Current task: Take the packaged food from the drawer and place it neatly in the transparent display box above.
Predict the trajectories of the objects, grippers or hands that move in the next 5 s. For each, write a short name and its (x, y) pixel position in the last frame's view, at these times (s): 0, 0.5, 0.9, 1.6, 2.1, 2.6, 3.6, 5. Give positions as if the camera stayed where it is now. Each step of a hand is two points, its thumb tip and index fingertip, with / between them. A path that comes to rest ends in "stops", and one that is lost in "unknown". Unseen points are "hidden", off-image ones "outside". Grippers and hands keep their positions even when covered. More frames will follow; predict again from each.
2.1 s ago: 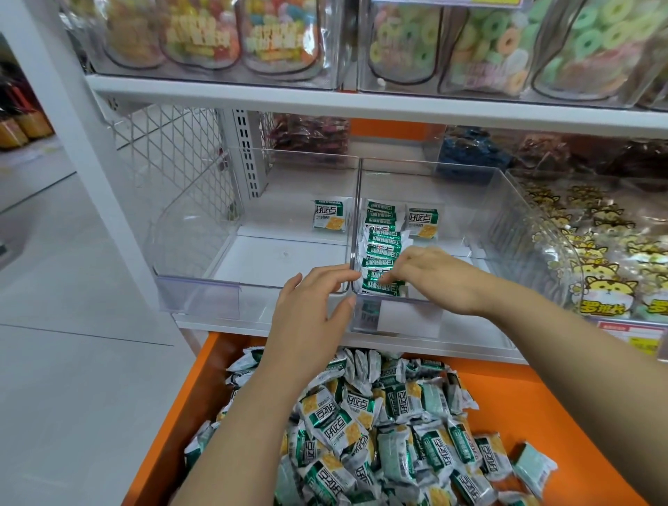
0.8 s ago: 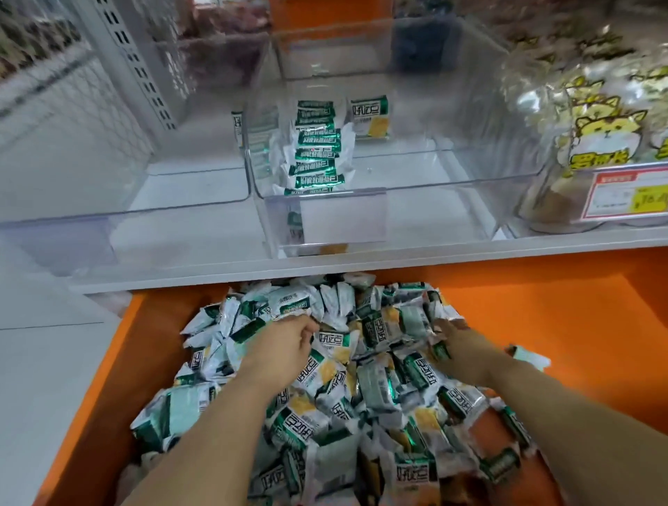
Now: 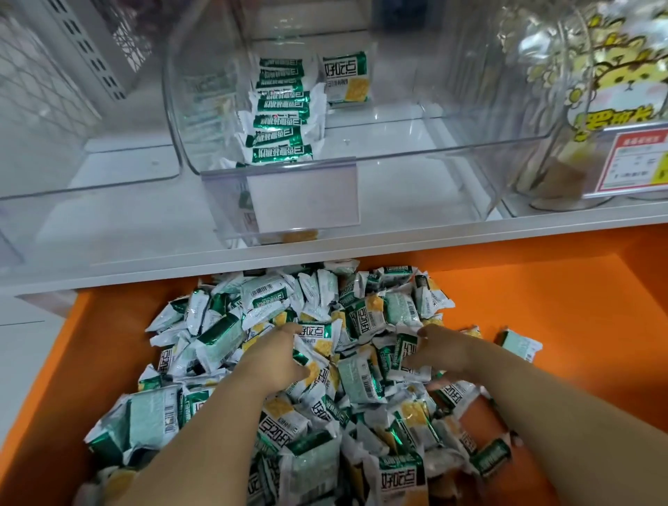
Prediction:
bunch of green-and-white biscuit packets: (405, 353) (391, 369) (384, 377) (415, 306) (449, 243) (410, 243) (351, 83) (353, 105)
left hand: (309, 367)/(300, 321) (320, 363)/(315, 329) (310, 367)/(314, 328) (365, 342)/(355, 280) (387, 242)/(375, 231) (617, 396)/(342, 109) unknown
right hand: (402, 363)/(415, 338) (387, 366)/(399, 342) (389, 389)/(392, 336) (481, 384)/(448, 318) (640, 400)/(488, 268) (470, 348)/(438, 236) (351, 140)/outside (348, 107)/(337, 60)

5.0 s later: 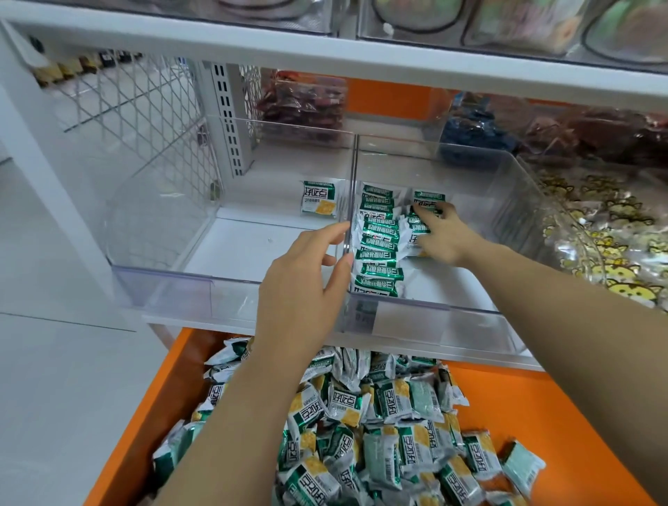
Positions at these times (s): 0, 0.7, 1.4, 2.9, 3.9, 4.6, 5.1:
bunch of green-and-white biscuit packets: hidden hidden hidden (387, 399) (406, 424) (498, 407) (502, 391)
left hand: (348, 251)/(351, 218) (349, 251)/(350, 218) (349, 251)/(350, 217) (309, 419)/(316, 383) (336, 427)/(336, 391) (444, 381)/(419, 344) (526, 403)/(470, 341)
right hand: (421, 236)/(418, 201) (420, 224)/(438, 191) (413, 228)/(422, 189) (400, 394)/(402, 365) (415, 441)/(413, 393) (558, 439)/(503, 395) (490, 417)/(495, 399)

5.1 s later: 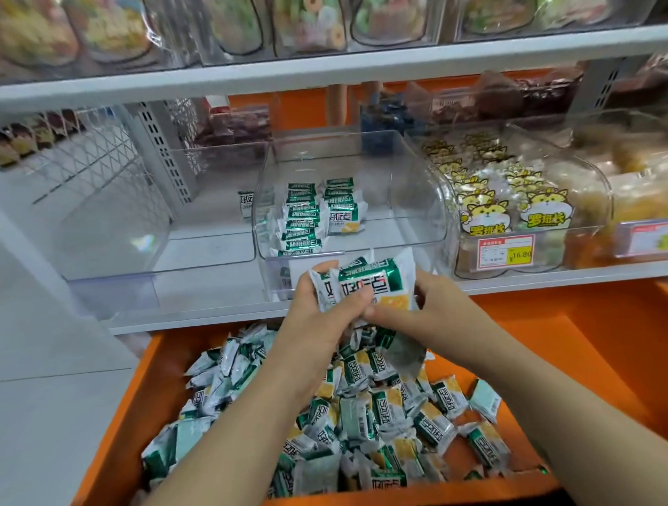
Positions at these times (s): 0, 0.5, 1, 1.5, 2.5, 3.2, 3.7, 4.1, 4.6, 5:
bunch of green-and-white biscuit packets: (367, 291) (336, 283) (337, 276) (347, 281) (325, 252) (348, 227) (344, 229) stops
left hand: (374, 289)/(352, 268) (337, 277)/(307, 256) (336, 269)/(309, 268) (343, 281)/(324, 229) (345, 283)/(316, 190) (266, 243)/(264, 218) stops
right hand: (357, 309)/(365, 299) (421, 257)/(443, 215) (361, 290)/(359, 275) (372, 321)/(362, 278) (325, 308)/(316, 215) (358, 250)/(355, 205) (344, 249)/(343, 191) (342, 248)/(327, 214) (343, 248)/(331, 204) (369, 225)/(347, 209)

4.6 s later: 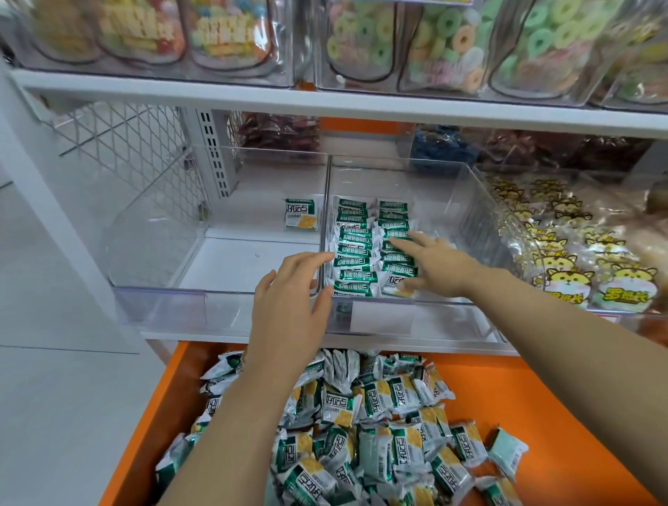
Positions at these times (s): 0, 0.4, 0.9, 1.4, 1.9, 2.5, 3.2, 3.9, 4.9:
small stack of green-and-white biscuit packets: hidden hidden hidden hidden hidden (395, 450) (358, 452) (381, 434) (444, 378)
left hand: (330, 283)/(335, 251) (329, 283)/(336, 251) (328, 284)/(335, 251) (327, 288)/(341, 268) (323, 398)/(334, 384) (328, 456)/(327, 428) (327, 451)/(323, 425) (386, 399)/(392, 410) (411, 347)/(422, 348)
right hand: (396, 283)/(388, 233) (427, 264)/(404, 241) (401, 283)/(395, 245) (418, 257)/(413, 243) (433, 418)/(422, 414) (415, 456)/(392, 410) (366, 468)/(368, 447) (437, 460)/(397, 450) (460, 416)/(462, 371)

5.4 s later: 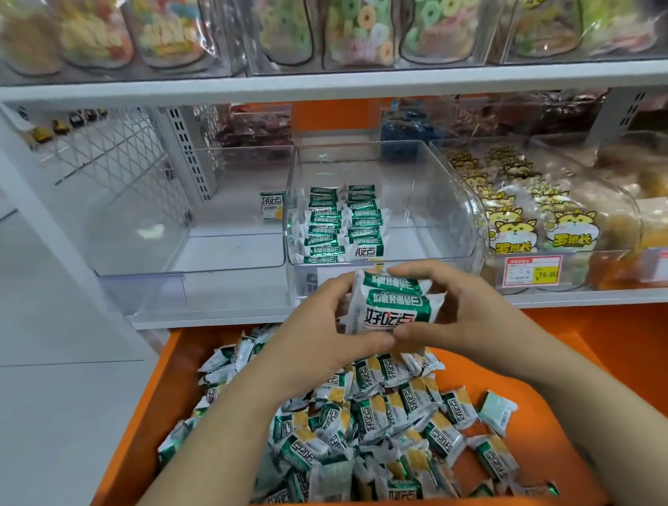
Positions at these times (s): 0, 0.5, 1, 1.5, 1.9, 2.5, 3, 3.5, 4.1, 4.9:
small stack of green-and-white biscuit packets: (391, 305) (378, 235) (370, 254) stops
green-and-white biscuit packet: hidden hidden hidden hidden hidden (368, 414) (373, 339) (372, 257) (373, 264) (379, 279)
left hand: (395, 334)/(387, 279) (295, 258)/(292, 228) (295, 258)/(295, 226) (313, 298)/(304, 255) (309, 312)/(302, 260) (312, 307)/(303, 259) stops
right hand: (389, 334)/(382, 272) (381, 250)/(375, 213) (380, 265)/(369, 245) (371, 244)/(376, 237) (377, 383)/(377, 379) (372, 423)/(379, 414) (377, 344)/(361, 322) (387, 253)/(375, 246) (368, 269)/(365, 261) (377, 286)/(360, 257)

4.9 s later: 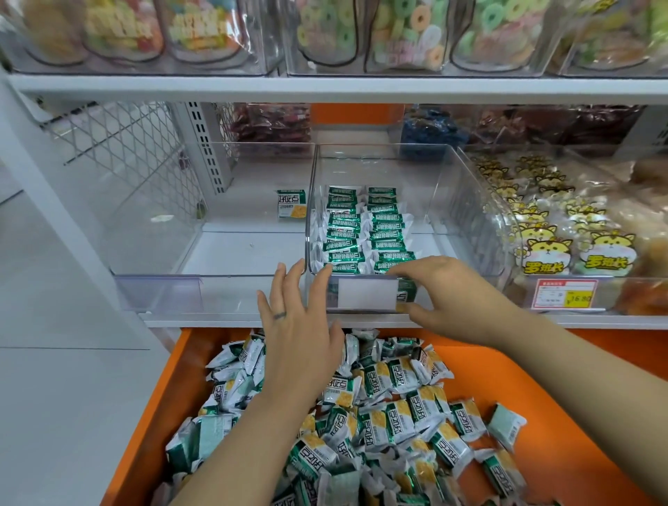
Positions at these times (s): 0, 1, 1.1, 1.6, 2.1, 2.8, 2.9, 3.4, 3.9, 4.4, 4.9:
handful of green-and-white biscuit packets: hidden (482, 408) (480, 407) (469, 408) (445, 407) (464, 381) (464, 371) (475, 345) (467, 313) (427, 191) (433, 192)
left hand: (332, 319)/(324, 270) (349, 399)/(370, 373) (347, 395)/(372, 369) (364, 417)/(377, 394) (426, 422)/(431, 394) (428, 317)/(429, 343) (414, 342)/(429, 342) (453, 338)/(447, 322) (477, 324)/(445, 264) (434, 201)/(417, 163) (436, 200)/(430, 167)
right hand: (400, 301)/(382, 268) (472, 407)/(463, 386) (471, 406)/(462, 386) (463, 405)/(454, 382) (457, 417)/(450, 383) (496, 381)/(497, 324) (501, 369)/(506, 308) (504, 353)/(501, 319) (491, 321)/(487, 285) (490, 197)/(483, 186) (488, 196)/(489, 199)

